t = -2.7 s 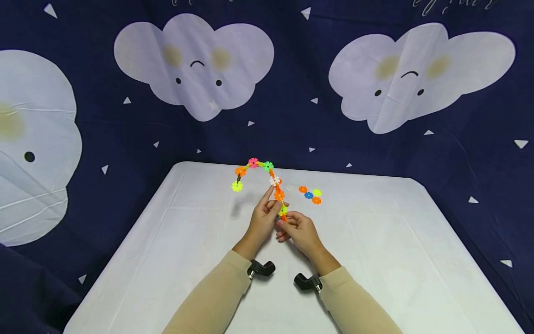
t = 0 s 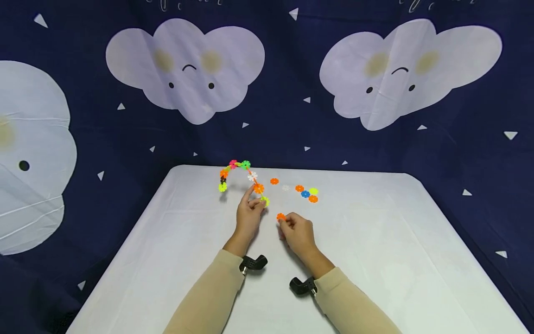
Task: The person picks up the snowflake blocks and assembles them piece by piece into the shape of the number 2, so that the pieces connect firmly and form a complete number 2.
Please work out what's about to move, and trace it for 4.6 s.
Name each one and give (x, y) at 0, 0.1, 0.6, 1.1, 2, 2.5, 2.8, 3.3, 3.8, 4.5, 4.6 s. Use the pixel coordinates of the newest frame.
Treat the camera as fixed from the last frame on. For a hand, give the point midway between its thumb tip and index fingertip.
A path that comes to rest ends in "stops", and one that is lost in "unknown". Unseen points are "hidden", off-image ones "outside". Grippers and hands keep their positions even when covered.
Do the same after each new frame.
multicolored snowflake block chain: (252, 176) (264, 177) (281, 184) (287, 187) (287, 185) (283, 181) (284, 182) (291, 187) (293, 188) stops
orange snowflake block: (280, 217) (286, 214) (289, 215) stops
left hand: (262, 193) (268, 194) (280, 204) (284, 208) stops
right hand: (281, 225) (286, 220) (290, 214) stops

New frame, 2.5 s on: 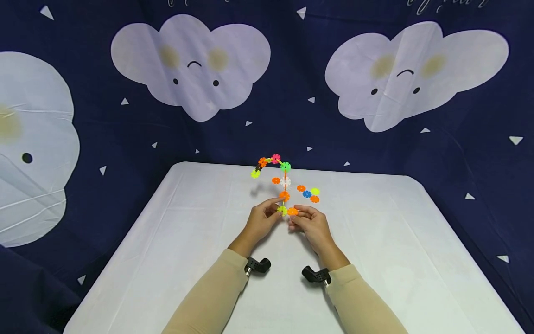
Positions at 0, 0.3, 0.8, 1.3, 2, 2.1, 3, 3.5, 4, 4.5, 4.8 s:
multicolored snowflake block chain: (285, 181) (287, 181) (294, 187) (295, 188) (298, 190) (298, 190) (301, 194) (300, 193) (301, 193) (301, 196) (290, 186)
right hand: (293, 212) (294, 212) (293, 212) (293, 212) (293, 213) (292, 213) (292, 214) (292, 215) (292, 217) (290, 217) (311, 206)

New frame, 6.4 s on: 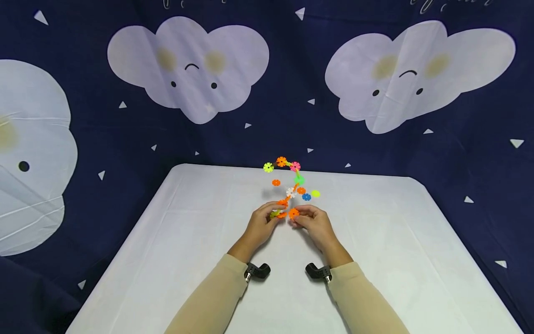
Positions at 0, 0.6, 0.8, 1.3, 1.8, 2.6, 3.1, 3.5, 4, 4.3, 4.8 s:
blue snowflake block: (306, 197) (306, 197) (306, 197) (306, 197) (306, 197) (306, 197) (306, 207) (297, 210) stops
right hand: (295, 214) (293, 216) (293, 217) (291, 218) (296, 213) (308, 198) (309, 206) (298, 209) stops

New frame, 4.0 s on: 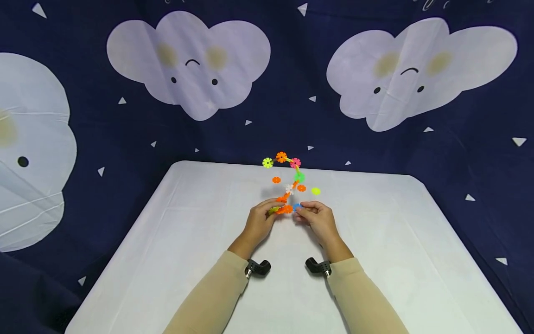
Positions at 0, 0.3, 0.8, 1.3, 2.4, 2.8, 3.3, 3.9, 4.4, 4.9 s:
neon yellow snowflake block: (316, 191) (316, 191) (316, 191) (316, 191) (316, 191) (316, 191) (316, 191) (315, 190) (315, 195) (317, 205)
right hand: (299, 207) (300, 207) (299, 207) (299, 211) (299, 208) (299, 208) (298, 209) (315, 194) (312, 195) (317, 207)

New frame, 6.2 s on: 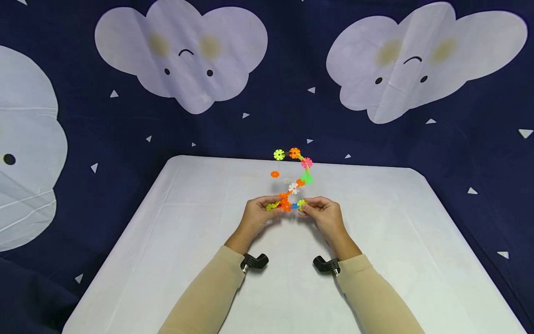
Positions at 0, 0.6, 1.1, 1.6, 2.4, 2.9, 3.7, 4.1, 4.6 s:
orange snowflake block: (300, 182) (300, 182) (300, 182) (299, 184) (313, 200) (307, 201) (306, 204) (307, 205) (308, 212)
right hand: (304, 203) (303, 205) (312, 191) (298, 186) (315, 200) (311, 202) (308, 204) (308, 206) (308, 212)

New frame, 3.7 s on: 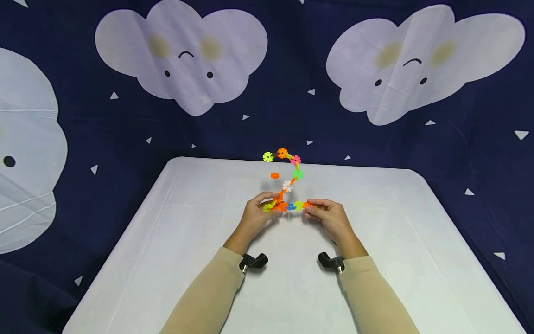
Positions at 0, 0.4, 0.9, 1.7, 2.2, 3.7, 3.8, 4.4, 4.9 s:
multicolored snowflake block chain: (288, 186) (289, 187) (294, 192) (275, 179) (271, 176) (282, 182) stops
orange snowflake block: (275, 208) (276, 208) (277, 211) (267, 201) (264, 200) (270, 205) stops
orange snowflake block: (283, 207) (284, 207) (284, 211) (274, 199) (271, 197) (276, 203) stops
blue snowflake block: (291, 207) (292, 208) (293, 213) (282, 197) (278, 195) (285, 203) (285, 203) (286, 204) (285, 199)
neon yellow snowflake block: (299, 206) (299, 207) (301, 213) (290, 195) (286, 192) (291, 201) (292, 201) (293, 203) (292, 197)
orange snowflake block: (306, 205) (307, 206) (308, 214) (296, 193) (292, 190) (298, 200) (298, 200) (300, 202) (299, 195)
white snowflake block: hidden hidden hidden hidden (284, 184) (307, 198) (307, 198) (307, 199) (305, 193)
left hand: (280, 204) (281, 206) (283, 208) (272, 197) (268, 194) (276, 200) (276, 200) (277, 201) (274, 198)
right hand: (308, 206) (309, 207) (309, 213) (298, 192) (290, 189) (310, 196) (310, 196) (309, 198) (311, 189)

